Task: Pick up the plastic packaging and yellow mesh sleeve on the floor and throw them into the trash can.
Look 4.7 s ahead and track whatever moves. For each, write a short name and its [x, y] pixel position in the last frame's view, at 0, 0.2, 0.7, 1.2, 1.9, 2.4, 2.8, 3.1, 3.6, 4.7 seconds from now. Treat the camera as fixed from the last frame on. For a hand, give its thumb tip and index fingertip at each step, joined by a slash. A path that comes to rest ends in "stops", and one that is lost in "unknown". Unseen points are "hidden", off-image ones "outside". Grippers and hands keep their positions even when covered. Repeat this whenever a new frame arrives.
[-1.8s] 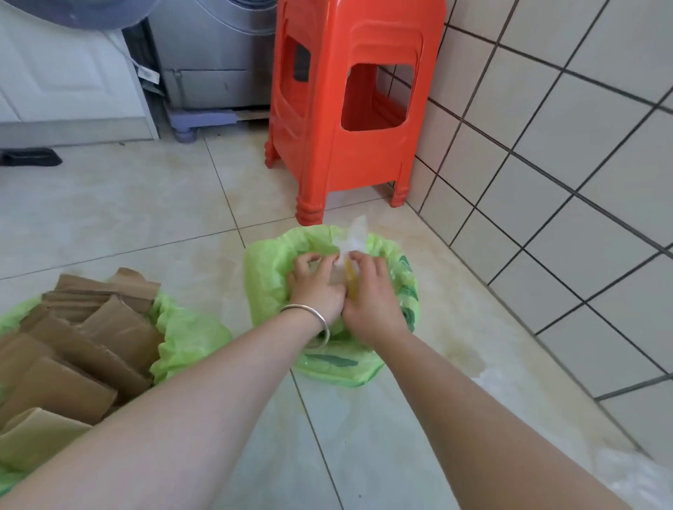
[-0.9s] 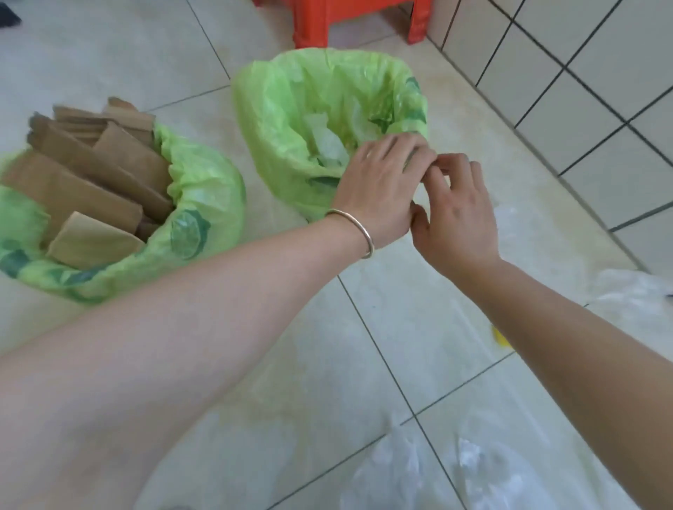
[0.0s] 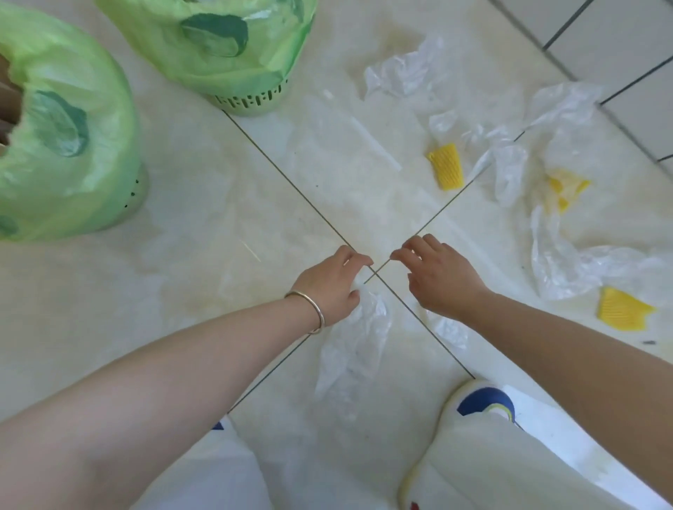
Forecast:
clear plastic wrapper: [354, 342] [354, 342] [354, 342] [362, 360] [476, 303] [563, 259] [576, 258] hidden hidden hidden
small clear plastic wrapper: [446, 327] [446, 327] [446, 327] [442, 308] [558, 282] [627, 292] hidden hidden hidden hidden
long clear plastic wrapper: [573, 263] [573, 263] [573, 263] [573, 263] [573, 263] [573, 263] [573, 263] [573, 263] [573, 267] outside
yellow mesh sleeve: [625, 308] [625, 308] [625, 308] [625, 308] [625, 308] [625, 308] [625, 308] [625, 308] [567, 320] outside
left hand: [356, 286]/[368, 256] [359, 296]/[370, 270] [365, 353]/[389, 307] [344, 352]/[378, 336] [479, 261]/[501, 258] [556, 244]/[563, 255] [578, 253]/[584, 250] [584, 258]/[590, 233] [587, 270]/[570, 259] outside
right hand: [422, 286]/[400, 261] [447, 300]/[430, 274] [458, 315]/[455, 279] [444, 330]/[444, 299] [559, 287]/[541, 270] [599, 288]/[602, 283] [614, 278]/[645, 269] [596, 280]/[649, 256] [580, 280]/[570, 273] outside

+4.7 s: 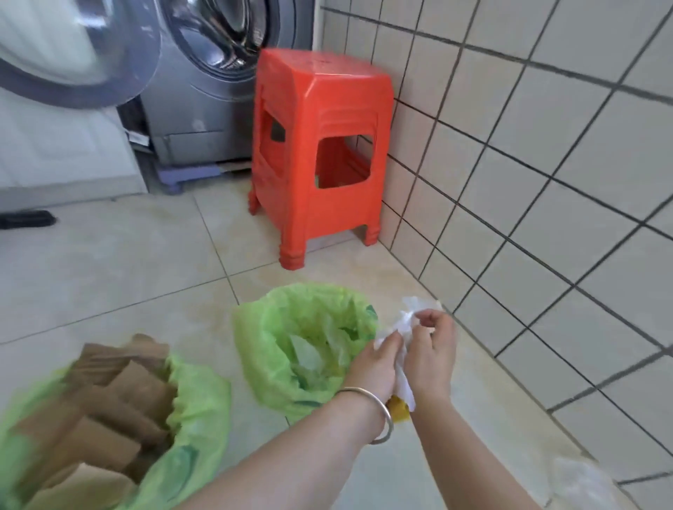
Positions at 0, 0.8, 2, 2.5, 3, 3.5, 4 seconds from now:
long clear plastic wrapper: [406, 331] hidden [327, 351] stops
yellow mesh sleeve: [397, 408] hidden [294, 373] stops
crumpled clear plastic wrapper: [438, 411] [438, 411] [438, 411] [438, 411] [470, 448] [472, 422] [467, 495]
crumpled clear plastic film: outside outside outside outside [473, 498] [493, 504] outside
left hand: [404, 333]/[414, 350] [313, 343]/[316, 330] [439, 418]/[437, 385] [461, 428]/[448, 389] [463, 459]/[461, 442] [485, 431]/[477, 429] [465, 505]/[466, 482]
right hand: [418, 323]/[412, 315] [322, 368]/[320, 375] [522, 443]/[517, 428] [472, 477]/[517, 449] [484, 460]/[480, 435] [477, 438]/[481, 408] outside/[526, 504]

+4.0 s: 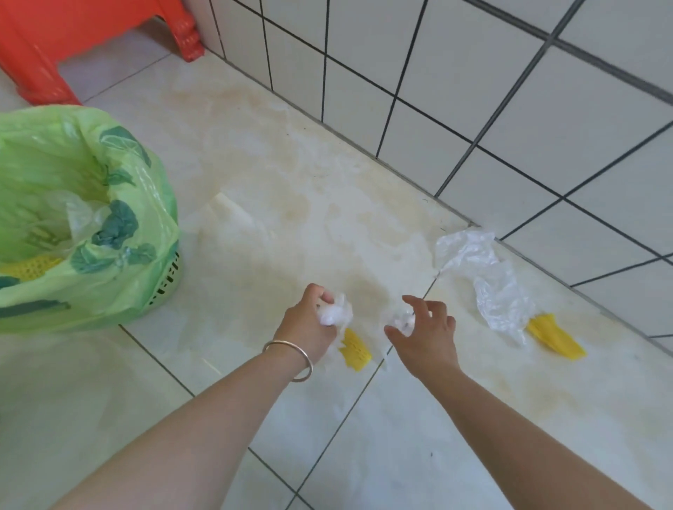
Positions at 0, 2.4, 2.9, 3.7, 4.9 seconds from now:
large clear plastic wrapper: [487, 279] [487, 279] [487, 279] [489, 281] [9, 122]
yellow mesh sleeve: [554, 335] [554, 335] [554, 335] [534, 308] [91, 84]
left hand: [334, 322]/[333, 301] [54, 182]/[41, 129] [457, 317]/[460, 287] [492, 298]/[486, 266] [5, 98]/[52, 153]
right hand: [391, 324]/[405, 294] [39, 142]/[56, 143] [469, 308]/[451, 296] [502, 306]/[533, 294] [46, 96]/[56, 87]

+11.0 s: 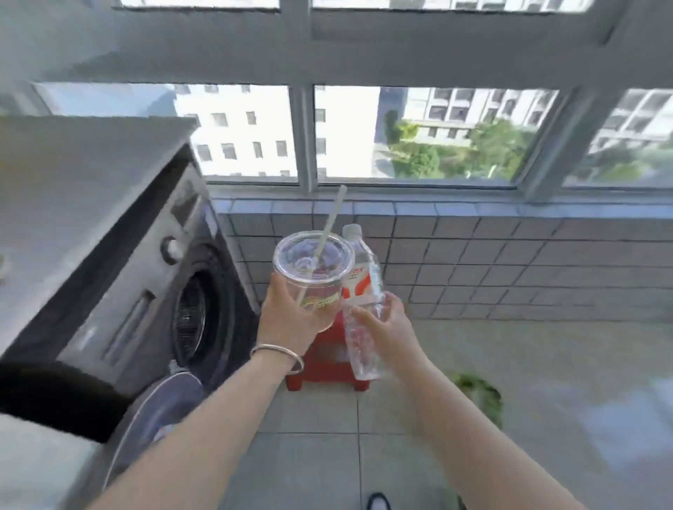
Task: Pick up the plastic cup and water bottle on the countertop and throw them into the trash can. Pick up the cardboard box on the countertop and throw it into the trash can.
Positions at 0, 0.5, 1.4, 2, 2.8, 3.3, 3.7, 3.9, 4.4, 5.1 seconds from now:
clear plastic cup with straw: [313, 276] [510, 293] [488, 367] [465, 393] stops
clear plastic water bottle: [362, 303] [542, 338] [514, 391] [490, 408] stops
left hand: [349, 301]/[303, 275] [532, 321]/[500, 290] [489, 384]/[487, 369] [463, 407]/[456, 392] [472, 383]/[470, 381] [461, 299]/[459, 294] [309, 282]/[304, 271] [176, 317]/[168, 305] outside outside
right hand: [351, 307]/[376, 290] [535, 335]/[557, 340] [494, 388]/[510, 398] [470, 409]/[484, 417] [484, 382]/[484, 383] [466, 299]/[462, 297] [319, 281]/[314, 281] [191, 299]/[184, 302] outside outside

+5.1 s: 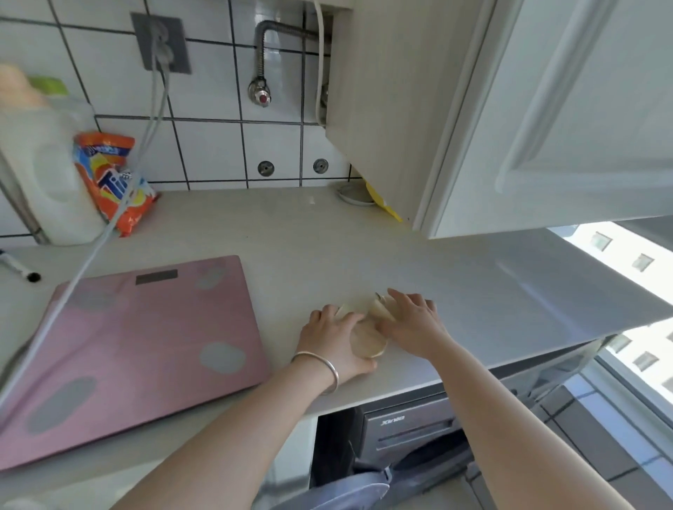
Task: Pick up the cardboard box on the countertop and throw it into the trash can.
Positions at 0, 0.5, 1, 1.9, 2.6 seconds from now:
flat beige cardboard piece: [363, 336] [420, 371] outside hidden outside
folded beige cardboard piece: [383, 308] [488, 363] outside hidden outside
left hand: [378, 359]/[365, 311] [434, 412]/[429, 346] outside unknown
right hand: [379, 319]/[390, 286] [501, 394]/[490, 384] unknown

